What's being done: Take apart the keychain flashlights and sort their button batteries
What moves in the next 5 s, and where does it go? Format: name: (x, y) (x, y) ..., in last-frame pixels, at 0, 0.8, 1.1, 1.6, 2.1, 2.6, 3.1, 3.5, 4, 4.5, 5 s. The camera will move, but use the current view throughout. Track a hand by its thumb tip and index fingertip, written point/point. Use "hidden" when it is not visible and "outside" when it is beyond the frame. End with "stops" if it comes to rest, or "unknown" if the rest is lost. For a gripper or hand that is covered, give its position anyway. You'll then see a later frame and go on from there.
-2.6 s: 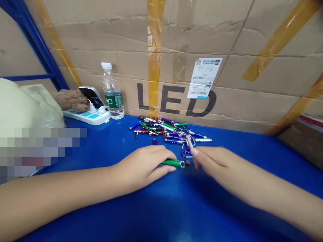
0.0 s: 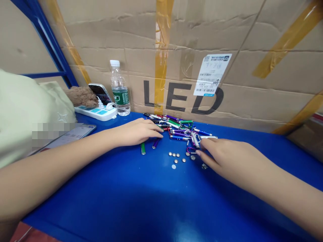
blue keychain flashlight: (179, 138) (181, 133) (191, 135) (187, 148) (178, 143) (181, 145) (188, 153) (188, 149) (190, 150) (189, 146) (191, 156)
blue carabiner clip: hidden (190, 141) (192, 141) (196, 141) (201, 140) (198, 141) (197, 140) (195, 139) (195, 141) (202, 140) (196, 149)
left hand: (153, 136)/(162, 138) (175, 129)/(178, 128) (179, 133)/(182, 130) (193, 161)/(195, 141) (188, 146)/(189, 150) (188, 150)/(190, 146) (187, 154)/(197, 144) (187, 147)/(193, 149) (189, 150)/(191, 152) (190, 152)/(192, 153) (193, 165)/(196, 162)
right hand: (200, 151)/(206, 154) (193, 141)/(193, 128) (195, 139)/(191, 144) (190, 147)/(185, 138) (193, 145)/(189, 139) (197, 146)/(195, 149) (194, 162)/(197, 168) (192, 155)/(195, 155) (197, 154)/(198, 153) (201, 143)/(206, 153) (197, 147)/(208, 168)

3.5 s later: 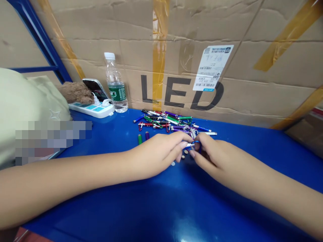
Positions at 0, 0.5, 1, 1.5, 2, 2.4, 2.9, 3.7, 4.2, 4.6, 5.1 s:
blue keychain flashlight: (188, 145) (190, 146) (192, 143) (197, 156) (195, 157) (195, 156) (190, 158) (200, 164) (198, 162) (199, 172) (186, 156)
blue carabiner clip: (194, 135) (194, 137) (202, 136) (196, 145) (196, 151) (196, 157) (192, 152) (200, 152) (199, 152) (210, 139) (207, 159)
left hand: (187, 144)/(193, 146) (188, 147)/(191, 148) (190, 149)/(192, 149) (193, 162)/(196, 159) (190, 162)/(191, 161) (190, 160)/(195, 157) (186, 158)/(192, 152) (195, 172)/(187, 166) (190, 169)/(187, 162) (191, 177)/(190, 159) (184, 159)/(183, 153)
right hand: (192, 151)/(194, 151) (197, 150)/(198, 150) (201, 139)/(206, 149) (197, 143)/(208, 165) (196, 152)/(203, 164) (194, 164)/(202, 169) (193, 161)/(198, 160) (197, 161)/(206, 170) (199, 155)/(209, 172) (206, 142)/(214, 161) (209, 144)/(218, 160)

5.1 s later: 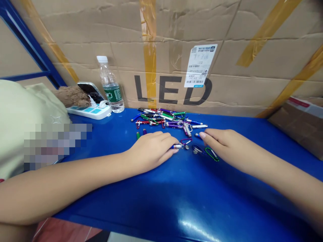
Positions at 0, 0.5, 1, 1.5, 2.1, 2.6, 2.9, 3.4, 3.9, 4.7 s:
blue keychain flashlight: (176, 147) (183, 152) (180, 147) (164, 140) (153, 135) (146, 137) stops
red keychain flashlight: (146, 122) (146, 122) (146, 122) hidden hidden hidden (147, 124) (158, 118) (184, 152) (181, 159)
red carabiner clip: (138, 125) (138, 125) (138, 125) hidden hidden hidden hidden hidden (170, 166) (181, 174)
left hand: (177, 150)/(177, 146) (182, 156)/(181, 147) (180, 150)/(176, 155) (167, 145)/(171, 144) (149, 134)/(156, 135) (144, 129)/(149, 136) (144, 124)/(145, 122) (155, 121)/(159, 114) (183, 158)/(188, 148) (183, 161)/(184, 158)
right hand: (198, 136)/(206, 149) (184, 145)/(192, 163) (182, 148)/(190, 160) (189, 155)/(192, 160) (193, 153)/(199, 158) (191, 155)/(198, 158) (191, 155)/(197, 159) (189, 148)/(188, 145) (185, 145)/(180, 143) (197, 136)/(182, 139)

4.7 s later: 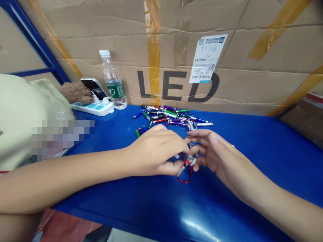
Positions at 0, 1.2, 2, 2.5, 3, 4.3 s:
red keychain flashlight: (185, 157) (185, 145) (182, 144) (187, 148) (187, 144) (186, 141)
red carabiner clip: (185, 173) (196, 139) (193, 141) (193, 141) (212, 141) hidden
left hand: (187, 159)/(188, 156) (183, 149)/(182, 144) (183, 148)/(178, 144) (185, 155)/(181, 148) (185, 153)/(185, 146) (188, 139)/(181, 152)
right hand: (202, 133)/(186, 136) (191, 137)/(193, 157) (188, 145)/(197, 162) (193, 147)/(200, 160) (210, 145)/(215, 150) (193, 139)/(199, 163)

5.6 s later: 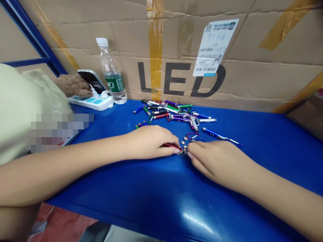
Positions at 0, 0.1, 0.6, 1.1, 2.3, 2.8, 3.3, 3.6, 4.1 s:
red keychain flashlight: (173, 146) (171, 148) (155, 123) (148, 127) stops
red keychain flashlight: (160, 116) (160, 116) (160, 116) (160, 116) (189, 133) (188, 145) (185, 141) (185, 144) (174, 126)
red carabiner clip: hidden hidden hidden hidden hidden (214, 153) (196, 152) (196, 153) (184, 130)
left hand: (178, 151)/(179, 152) (173, 150)/(174, 148) (157, 126)/(160, 125) (155, 117)/(153, 120) (183, 139)/(183, 134) (197, 152)/(186, 153) (192, 152)/(193, 152) (189, 152)/(192, 153) (181, 133)/(180, 133)
right hand: (191, 153)/(196, 159) (193, 154)/(200, 160) (201, 150)/(208, 156) (204, 145)/(209, 152) (206, 129)/(189, 129) (244, 164)/(188, 137) outside/(218, 179) (321, 183)/(221, 186) (200, 138)/(194, 143)

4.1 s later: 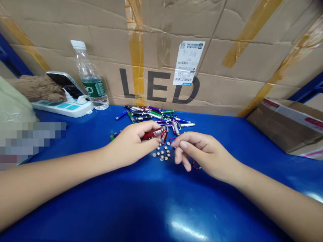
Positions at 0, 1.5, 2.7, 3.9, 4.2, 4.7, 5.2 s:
red keychain flashlight: (153, 134) (156, 140) (159, 145) (158, 144) (161, 147) (168, 147) (168, 151)
red carabiner clip: (164, 136) (165, 145) (168, 153) (182, 142) (181, 141) stops
left hand: (161, 139)/(161, 140) (161, 145)/(165, 144) (163, 152)/(168, 150) (168, 148)/(168, 146) (167, 152)/(167, 149) (167, 155)/(159, 151) (169, 158)/(159, 153)
right hand: (177, 143)/(173, 149) (210, 130)/(204, 178) (164, 160)/(169, 145) (175, 147)/(185, 157) stops

